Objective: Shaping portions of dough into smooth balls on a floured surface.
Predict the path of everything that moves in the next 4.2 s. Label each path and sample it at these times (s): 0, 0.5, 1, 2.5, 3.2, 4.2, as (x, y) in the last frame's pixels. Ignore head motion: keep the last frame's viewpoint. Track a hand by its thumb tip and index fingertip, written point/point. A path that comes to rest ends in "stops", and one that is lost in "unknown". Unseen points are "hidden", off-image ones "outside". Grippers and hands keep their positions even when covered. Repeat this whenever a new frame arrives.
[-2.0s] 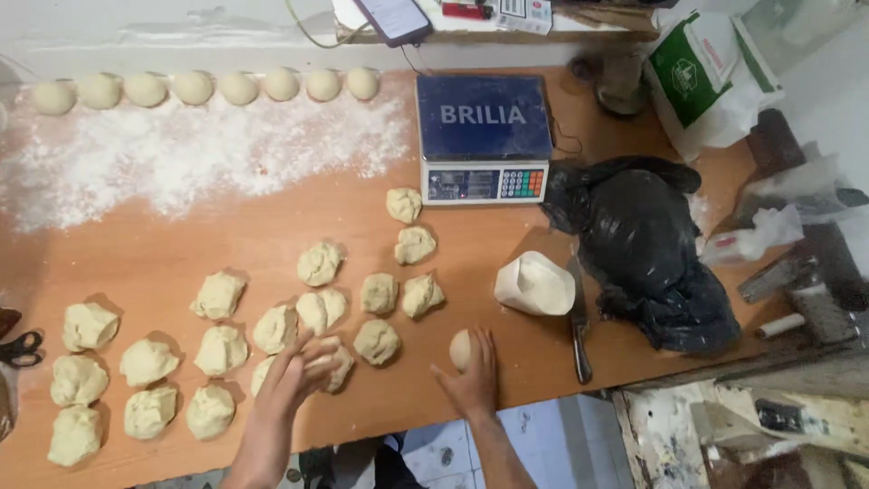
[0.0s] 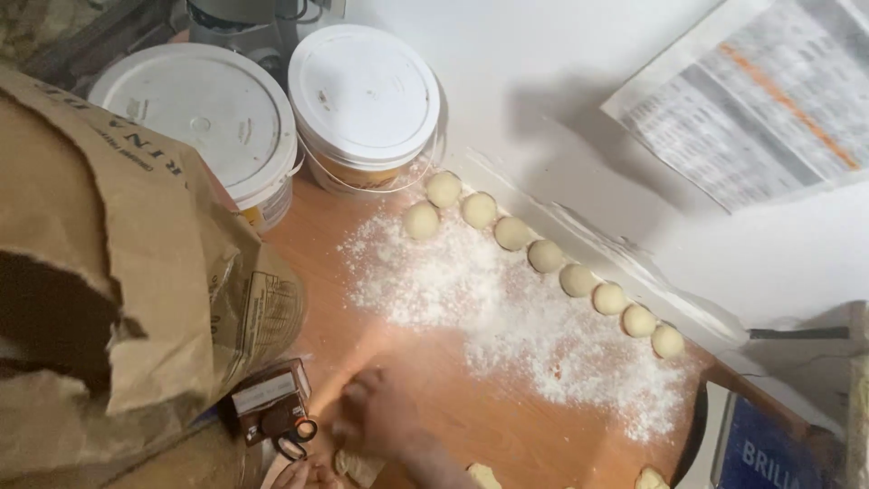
pale dough portion: (358, 463) (377, 488) outside outside outside outside
left hand: (305, 452)/(325, 457) (347, 409)/(368, 410) outside outside outside outside
right hand: (339, 429)/(348, 391) (382, 483)/(389, 471) outside outside outside outside

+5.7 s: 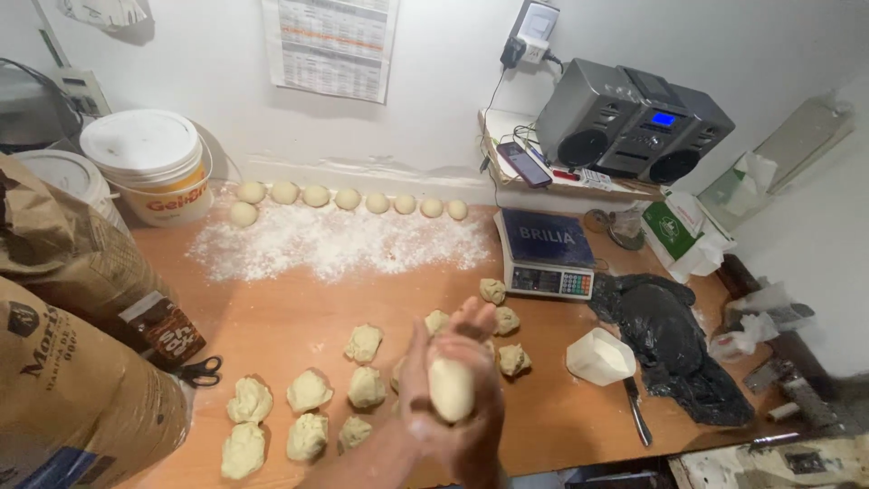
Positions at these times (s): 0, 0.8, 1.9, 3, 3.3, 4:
pale dough portion: (451, 387) (493, 396) (503, 398) (460, 412) (474, 420) (514, 415)
left hand: (407, 320)/(466, 306) (433, 337)/(493, 318) (448, 316)/(503, 295) (395, 356)/(462, 337) (410, 366)/(477, 342) (471, 340)/(524, 326)
right hand: (436, 386)/(458, 355) (456, 420)/(480, 368) (480, 449)/(493, 371) (381, 459)/(432, 392) (431, 456)/(468, 381) (488, 440)/(523, 372)

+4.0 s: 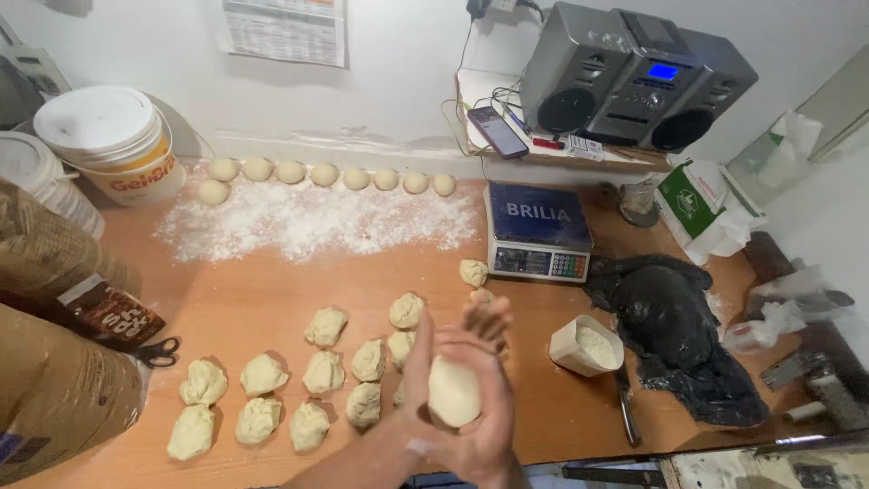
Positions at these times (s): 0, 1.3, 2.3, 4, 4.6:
pale dough portion: (454, 390) (554, 391) (541, 391) (179, 207) (179, 207)
pale dough portion: (202, 383) (202, 383) (202, 383) hidden (258, 372)
left hand: (413, 306)/(482, 289) (444, 410)/(433, 382) (385, 464)/(386, 451) (243, 448)/(250, 443) (227, 373)/(231, 367)
right hand: (415, 418)/(461, 344) (524, 395)/(555, 385) (520, 400)/(545, 386) (221, 393)/(235, 369) (235, 390)/(242, 374)

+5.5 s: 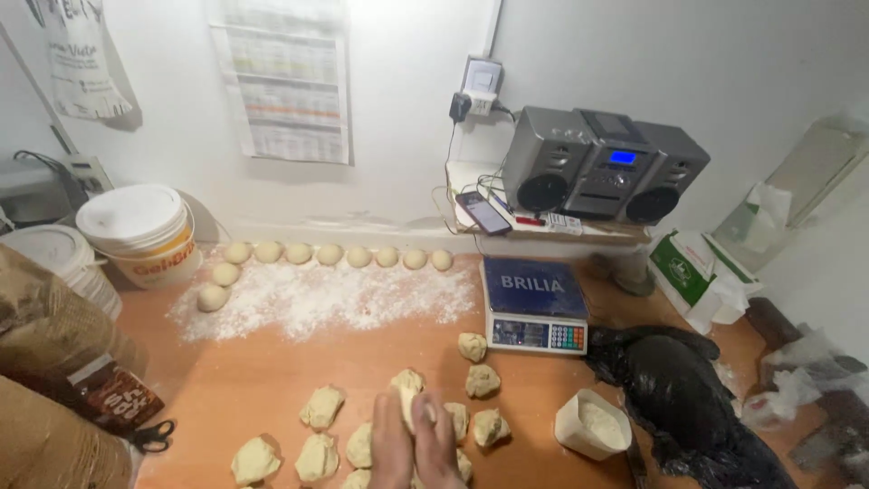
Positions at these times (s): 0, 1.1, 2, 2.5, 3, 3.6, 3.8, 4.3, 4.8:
pale dough portion: (407, 403) (386, 421) (445, 429) (429, 414) (406, 418) (422, 437) (438, 393) (490, 402) (483, 419)
left hand: (384, 386)/(406, 387) (364, 379)/(388, 399) (430, 376)/(431, 391) (407, 376)/(419, 393) (386, 385)/(399, 394) (413, 408)/(445, 411) (402, 349)/(447, 332) (448, 361)/(494, 354) (431, 345)/(485, 324)
right hand: (444, 382)/(433, 396) (400, 403)/(397, 415) (461, 394)/(453, 386) (449, 383)/(436, 383) (418, 393)/(411, 409) (392, 416)/(386, 401) (478, 403)/(458, 370) (463, 408)/(490, 368) (464, 452)/(494, 391)

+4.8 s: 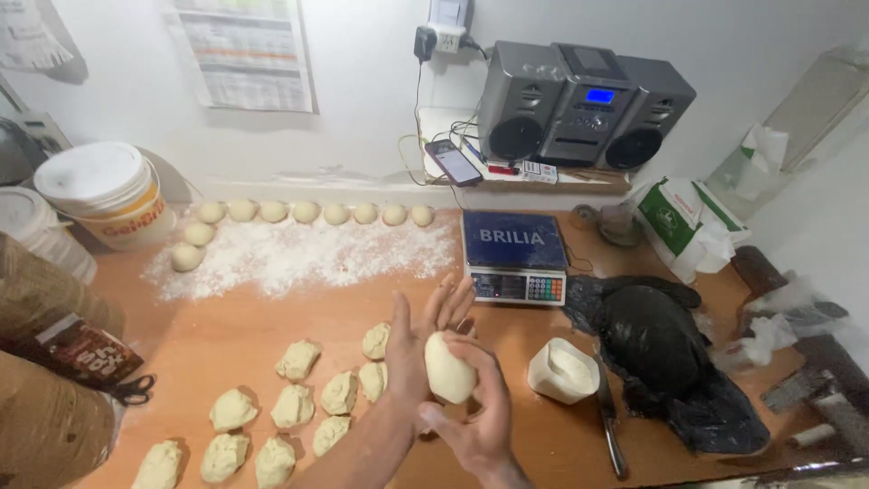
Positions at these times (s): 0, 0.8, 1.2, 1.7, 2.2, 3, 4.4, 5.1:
pale dough portion: (449, 367) (415, 353) (378, 370) (375, 369) (444, 368) (480, 400) (461, 410) (464, 407)
left hand: (395, 295)/(454, 275) (369, 304)/(434, 286) (336, 288)/(398, 267) (349, 309)/(400, 292) (384, 319)/(456, 308) (411, 326)/(467, 294) (398, 324)/(464, 307) (427, 344)/(483, 335)
right hand: (426, 396)/(457, 338) (387, 370)/(422, 317) (345, 399)/(378, 338) (343, 375)/(384, 318) (400, 389)/(435, 343) (448, 439)/(475, 372) (424, 439)/(456, 373) (436, 419)/(470, 365)

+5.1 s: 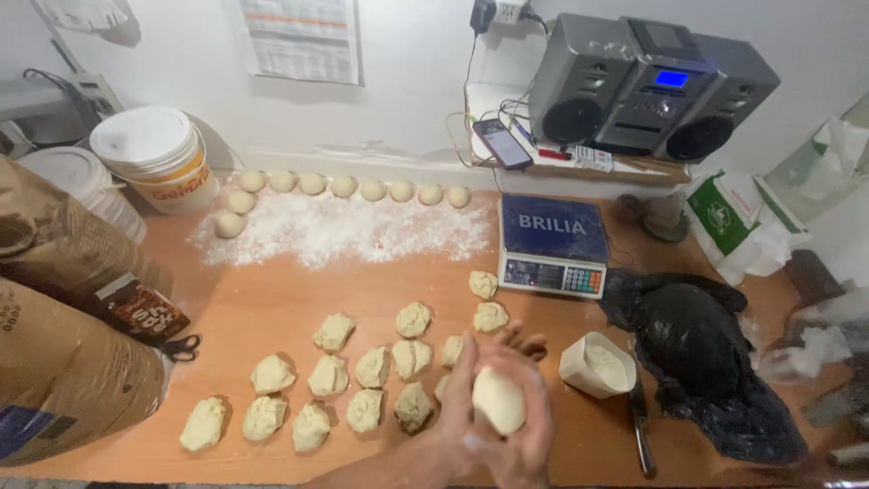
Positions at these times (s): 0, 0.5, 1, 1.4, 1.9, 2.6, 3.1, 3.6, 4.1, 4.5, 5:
pale dough portion: (498, 399) (491, 409) (577, 422) (514, 431) (518, 431) (335, 357) (279, 212) (271, 210) (269, 217) stops
left hand: (461, 334)/(518, 326) (438, 347)/(498, 330) (443, 374)/(458, 362) (374, 477)/(381, 479) (393, 479)/(392, 479) (328, 350)/(364, 346) (251, 414)/(271, 416) (268, 422)/(282, 421) (260, 422)/(273, 420) (263, 416)/(274, 417) (259, 458)/(267, 454)
right hand: (469, 411)/(505, 357) (452, 434)/(481, 369) (560, 419)/(602, 405) (495, 433)/(517, 417) (487, 445)/(523, 408) (327, 378)/(342, 338) (279, 227)/(302, 204) (285, 233)/(299, 209) (288, 247)/(290, 213) (274, 405)/(270, 385) (502, 294)/(532, 292)

